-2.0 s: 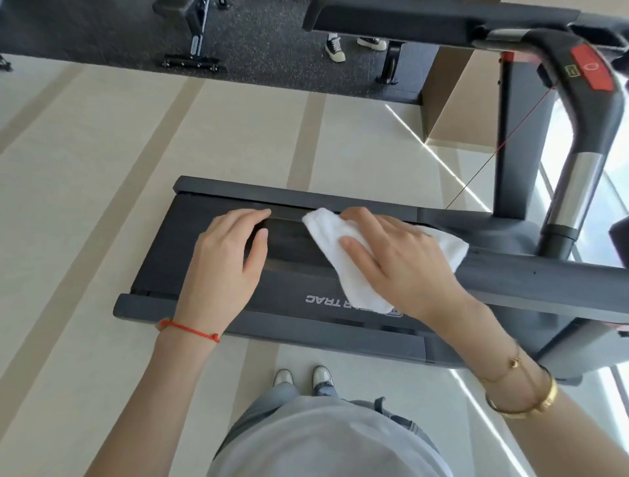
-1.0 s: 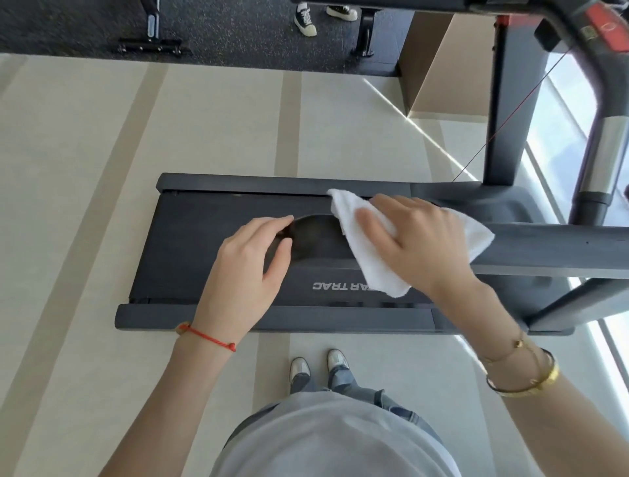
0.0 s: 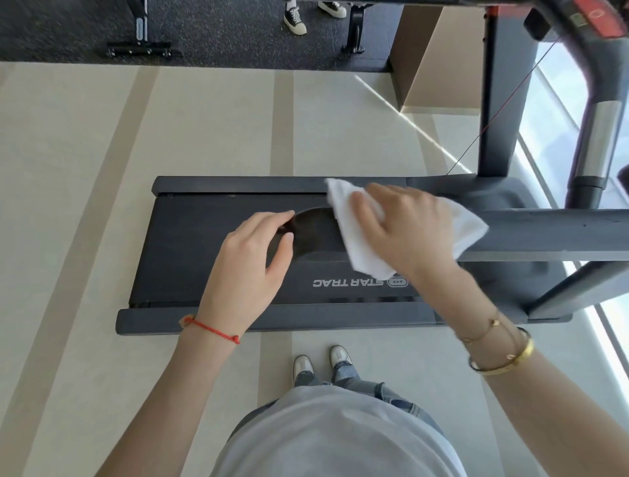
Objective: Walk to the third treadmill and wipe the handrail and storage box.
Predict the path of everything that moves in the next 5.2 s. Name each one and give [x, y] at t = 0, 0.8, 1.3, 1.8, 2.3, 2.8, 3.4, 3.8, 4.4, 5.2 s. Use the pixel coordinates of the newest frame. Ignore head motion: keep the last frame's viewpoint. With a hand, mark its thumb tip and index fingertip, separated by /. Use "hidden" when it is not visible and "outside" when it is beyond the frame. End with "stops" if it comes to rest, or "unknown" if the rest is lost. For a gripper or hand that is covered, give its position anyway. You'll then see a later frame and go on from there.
white cleaning cloth: [374, 230] [382, 235] [370, 236] [486, 233] outside outside outside [624, 240] outside outside
left hand: [286, 234]/[292, 214] [288, 235]/[293, 213] [294, 231]/[298, 210] [418, 220]/[416, 207] [559, 217]/[547, 211] [580, 213]/[562, 212] [582, 213]/[568, 213] [570, 217]/[564, 214] [589, 220]/[585, 213] outside
right hand: [366, 193]/[383, 218] [382, 199]/[391, 222] [368, 202]/[377, 217] [504, 196]/[500, 224] outside outside outside outside/[621, 216] outside outside

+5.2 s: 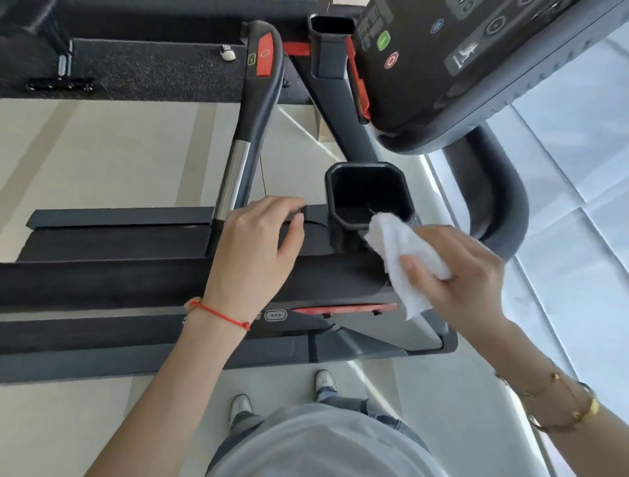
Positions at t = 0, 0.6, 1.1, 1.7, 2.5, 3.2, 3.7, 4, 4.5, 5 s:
white cleaning cloth: [405, 258] [398, 198] [366, 189] [378, 191] [389, 198] [364, 185] [377, 188] [355, 188] [390, 203] [387, 201]
left hand: [297, 216]/[303, 205] [343, 178]/[330, 162] [337, 184]/[328, 184] [336, 183]/[328, 184] [338, 182]/[329, 184] [337, 185]/[328, 187] [337, 184]/[329, 185] [336, 185]/[327, 191] [337, 183]/[329, 184] [335, 183]/[327, 184]
right hand: [413, 240]/[409, 240] [393, 181]/[382, 159] [356, 173]/[345, 152] [375, 174]/[365, 153] [386, 195]/[395, 158] [364, 169]/[351, 154] [375, 179]/[366, 159] [346, 171]/[329, 157] [387, 196]/[397, 176] [382, 189]/[392, 180]

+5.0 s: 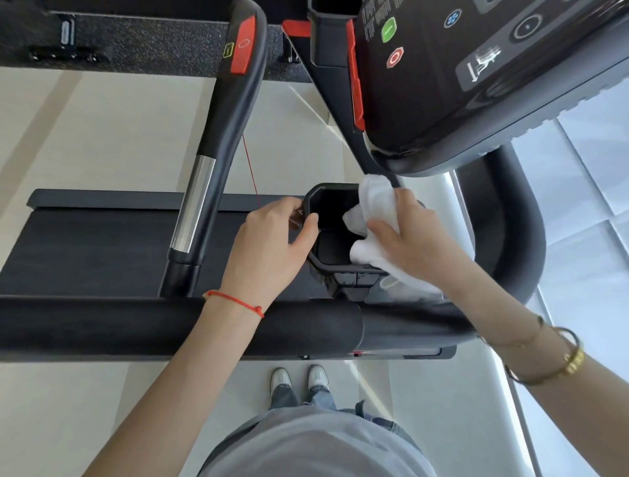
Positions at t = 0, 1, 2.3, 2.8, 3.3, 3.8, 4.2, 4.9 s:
white cleaning cloth: [378, 230] [354, 277] [371, 264] [379, 236] [359, 226] [350, 213] [350, 210] [382, 221]
left hand: [314, 211]/[307, 208] [295, 204]/[301, 199] [305, 213]/[307, 202] stops
right hand: [372, 217]/[386, 204] [342, 282]/[351, 263] [385, 268]/[383, 253] [379, 215]/[394, 184] [357, 212]/[350, 172] [344, 200]/[348, 172] [346, 198]/[350, 168] [377, 211]/[397, 209]

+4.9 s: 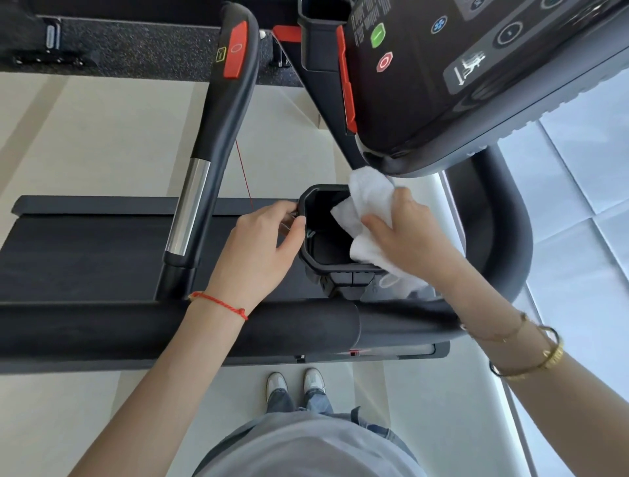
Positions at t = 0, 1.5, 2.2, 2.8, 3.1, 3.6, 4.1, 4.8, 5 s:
white cleaning cloth: [374, 222] [358, 270] [362, 257] [371, 238] [355, 229] [339, 215] [375, 240] [299, 236] [178, 303]
left hand: [300, 216]/[300, 210] [297, 216]/[302, 208] [295, 217]/[302, 211] [294, 217]/[301, 208] [297, 217]/[300, 207] [297, 217]/[301, 208] [297, 217]/[299, 209] [135, 310]/[124, 269] outside
right hand: [368, 213]/[387, 210] [353, 273]/[365, 260] [360, 258]/[375, 200] [365, 223]/[383, 182] [346, 211]/[347, 166] [336, 218]/[330, 177] [371, 231]/[392, 217] [291, 251]/[283, 193] [169, 317]/[137, 251]

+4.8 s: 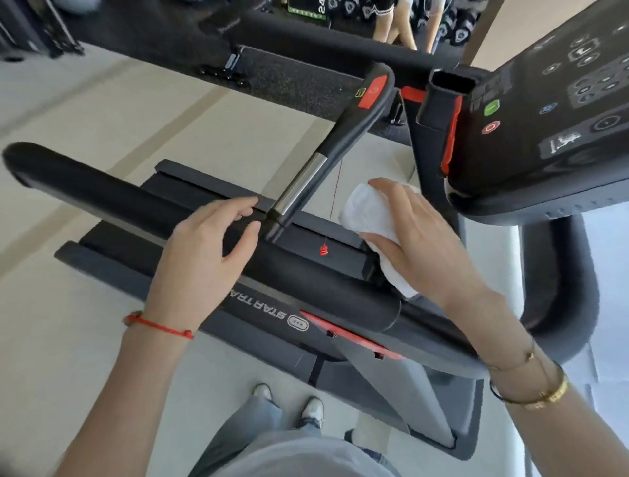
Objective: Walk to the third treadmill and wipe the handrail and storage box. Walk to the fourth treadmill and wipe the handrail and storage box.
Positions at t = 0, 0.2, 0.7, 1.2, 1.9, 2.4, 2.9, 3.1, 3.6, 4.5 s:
white cleaning cloth: [374, 224] [280, 230] outside outside outside outside outside outside outside outside
left hand: [254, 225]/[255, 199] [163, 248]/[163, 222] outside outside outside outside outside outside outside outside
right hand: [364, 233]/[374, 190] [273, 236]/[272, 188] outside outside outside outside outside outside outside outside

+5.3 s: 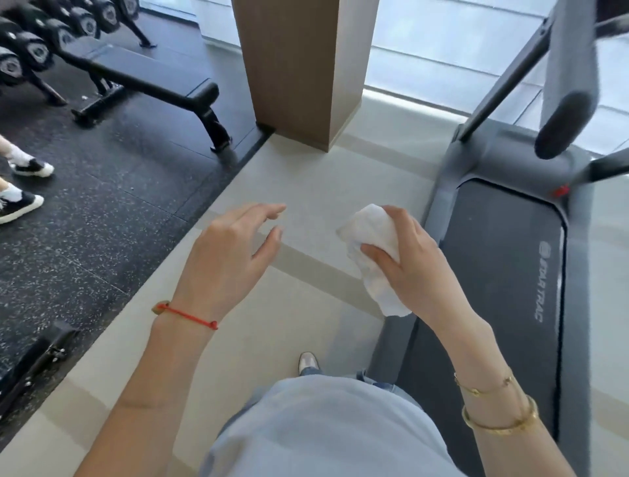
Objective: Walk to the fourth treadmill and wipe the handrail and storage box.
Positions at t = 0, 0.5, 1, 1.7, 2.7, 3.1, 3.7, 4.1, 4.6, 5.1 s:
white cleaning cloth: [374, 251] [400, 133] [453, 50] [590, 38] [580, 56] [577, 83] [573, 95] [572, 93] [572, 94] [569, 100]
left hand: [276, 228]/[280, 207] [344, 93]/[352, 83] [419, 11]/[430, 6] [574, 5]/[592, 2] [591, 34]/[592, 43] [595, 50]/[605, 57] [592, 73]/[596, 85] stops
right hand: [367, 242]/[379, 212] [399, 122]/[414, 107] [454, 40]/[477, 31] [594, 27]/outside [604, 36]/[593, 60] [609, 66]/[600, 89] [606, 80]/[593, 103] [603, 80]/[598, 96] [600, 81]/[602, 96] [601, 91]/[610, 100]

